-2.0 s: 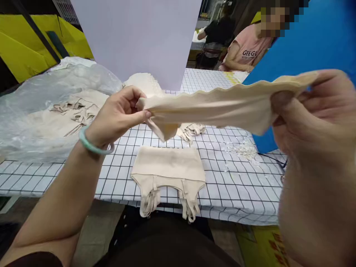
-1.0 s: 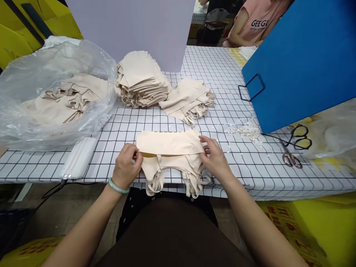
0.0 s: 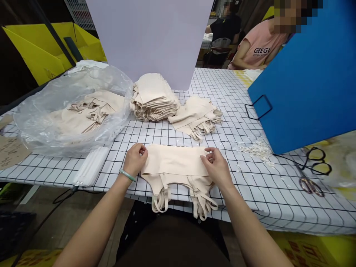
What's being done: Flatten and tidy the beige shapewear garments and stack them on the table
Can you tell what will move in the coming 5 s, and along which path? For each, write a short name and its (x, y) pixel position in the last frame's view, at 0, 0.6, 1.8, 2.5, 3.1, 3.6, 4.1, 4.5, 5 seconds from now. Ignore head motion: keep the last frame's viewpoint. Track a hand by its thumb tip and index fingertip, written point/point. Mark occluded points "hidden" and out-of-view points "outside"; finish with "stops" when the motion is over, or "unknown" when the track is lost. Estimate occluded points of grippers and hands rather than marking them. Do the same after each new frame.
beige shapewear garment: (176, 162) (179, 163) (181, 162) (180, 122) (53, 56) (102, 101) (108, 105) (106, 100) (106, 100)
stack of beige shapewear garments: (178, 179) (178, 179) (180, 173) (175, 140) (44, 53) (98, 101) (105, 106) (103, 102) (104, 103)
left hand: (146, 150)/(146, 152) (151, 149)/(151, 145) (157, 164)/(154, 159) (125, 122)/(127, 114) (11, 39)/(21, 38) (85, 91)/(84, 92) unknown
right hand: (202, 155)/(206, 152) (208, 158)/(209, 153) (196, 159)/(202, 160) (208, 122)/(204, 115) (81, 56)/(90, 59) (113, 101)/(117, 102) (121, 103)/(131, 100) (106, 97)/(110, 91) (107, 98)/(112, 94)

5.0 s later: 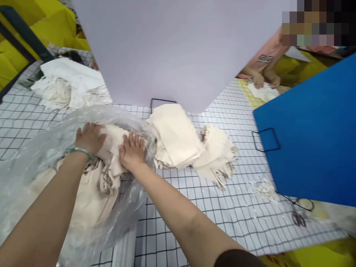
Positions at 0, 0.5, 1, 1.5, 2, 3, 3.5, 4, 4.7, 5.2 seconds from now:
beige shapewear garment: (214, 154) (214, 154) (219, 153) (306, 214) (213, 217) (210, 213) (206, 209) (206, 209) (214, 220) (211, 217)
left hand: (106, 133)/(105, 127) (212, 184)/(214, 174) (218, 170)/(219, 161) (260, 234)/(255, 228) (202, 236)/(199, 231) outside outside (211, 222)/(204, 200) (234, 230)/(230, 209) (236, 232)/(233, 211)
right hand: (119, 148)/(123, 137) (221, 142)/(219, 139) (233, 143)/(228, 139) outside (257, 226)/(247, 214) (199, 232)/(189, 212) (220, 219)/(210, 199) (225, 215)/(219, 195) (254, 261)/(257, 264) outside

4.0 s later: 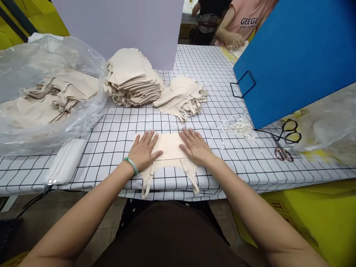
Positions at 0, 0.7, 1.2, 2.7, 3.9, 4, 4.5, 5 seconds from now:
beige shapewear garment: (170, 151) (167, 150) (165, 151) (166, 163) stops
beige shapewear garment: (180, 95) (180, 95) (180, 95) (177, 79) (170, 159) (167, 157) (165, 152) (166, 153)
left hand: (162, 151)/(159, 136) (185, 155)/(185, 139) (189, 159)/(190, 143) (168, 90)/(169, 87) (141, 142)/(138, 143) (143, 145)/(139, 145) (138, 139)/(136, 142) (157, 148)/(154, 134)
right hand: (179, 146)/(178, 133) (195, 173)/(201, 178) (199, 190)/(201, 188) (186, 59)/(185, 54) (204, 136)/(206, 135) (196, 141)/(197, 139) (194, 138)/(194, 133) (176, 145)/(178, 132)

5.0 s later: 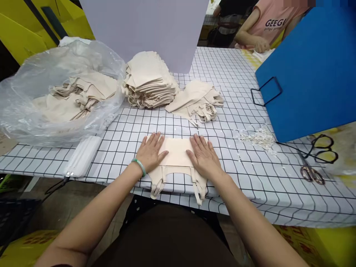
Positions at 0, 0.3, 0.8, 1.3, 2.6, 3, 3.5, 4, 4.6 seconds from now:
beige shapewear garment: (194, 99) (194, 99) (194, 99) (194, 99) (194, 99) (194, 99) (199, 71) (229, 64) (178, 159)
left hand: (167, 150)/(165, 135) (168, 151)/(164, 136) (200, 161)/(202, 147) (199, 157)/(202, 142) (182, 117)/(183, 111) (185, 103)/(186, 102) (189, 83)/(191, 80) (145, 74)/(146, 70) (154, 148)/(152, 148)
right hand: (188, 148)/(190, 135) (186, 150)/(188, 137) (199, 197)/(205, 199) (206, 199)/(208, 200) (181, 135)/(174, 127) (198, 81)/(197, 81) (213, 47)/(212, 38) (336, 29)/(354, 10) (205, 151)/(208, 142)

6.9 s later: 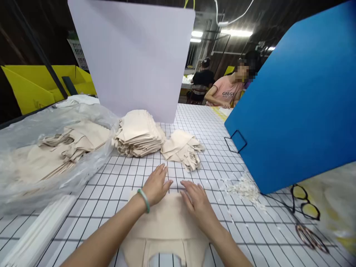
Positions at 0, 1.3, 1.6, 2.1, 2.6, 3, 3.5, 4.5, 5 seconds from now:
beige shapewear garment: (181, 148) (181, 136) (185, 131) (188, 217) (170, 222) (168, 217) (168, 214) (173, 215) (170, 218)
left hand: (171, 182)/(168, 168) (172, 137)/(173, 136) (157, 143)/(157, 140) (119, 210)/(114, 185) (135, 210)/(133, 193) (134, 200)/(132, 187) (135, 198)/(136, 187) outside (131, 258)/(141, 239)
right hand: (183, 192)/(179, 183) (193, 112)/(189, 112) (209, 102)/(204, 104) (252, 198)/(243, 187) (200, 215)/(202, 205) (198, 210)/(199, 198) (199, 211)/(198, 199) (137, 235)/(131, 213) (144, 225)/(141, 200)

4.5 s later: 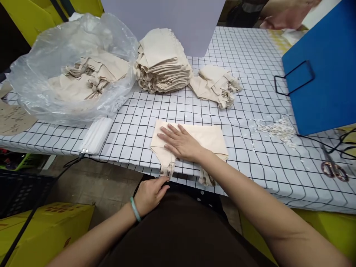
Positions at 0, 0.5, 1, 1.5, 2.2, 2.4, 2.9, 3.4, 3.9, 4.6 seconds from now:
beige shapewear garment: (215, 85) (215, 85) (215, 85) (215, 85) (212, 75) (217, 64) (270, 12) (204, 146) (188, 140) (187, 141)
left hand: (166, 185)/(169, 181) (163, 152)/(169, 145) (187, 131)/(183, 117) (196, 84)/(194, 80) (201, 81)/(201, 75) (210, 69)/(213, 55) (208, 40)/(203, 40) (167, 127)/(163, 126) (164, 124)/(158, 125) (215, 147)/(217, 134)
right hand: (163, 147)/(156, 134) (169, 140)/(165, 125) (194, 135)/(193, 124) (213, 64)/(213, 63) (212, 64)/(216, 62) (222, 52)/(221, 47) outside (255, 119)/(250, 119) (221, 133)/(220, 127) (215, 187)/(219, 185)

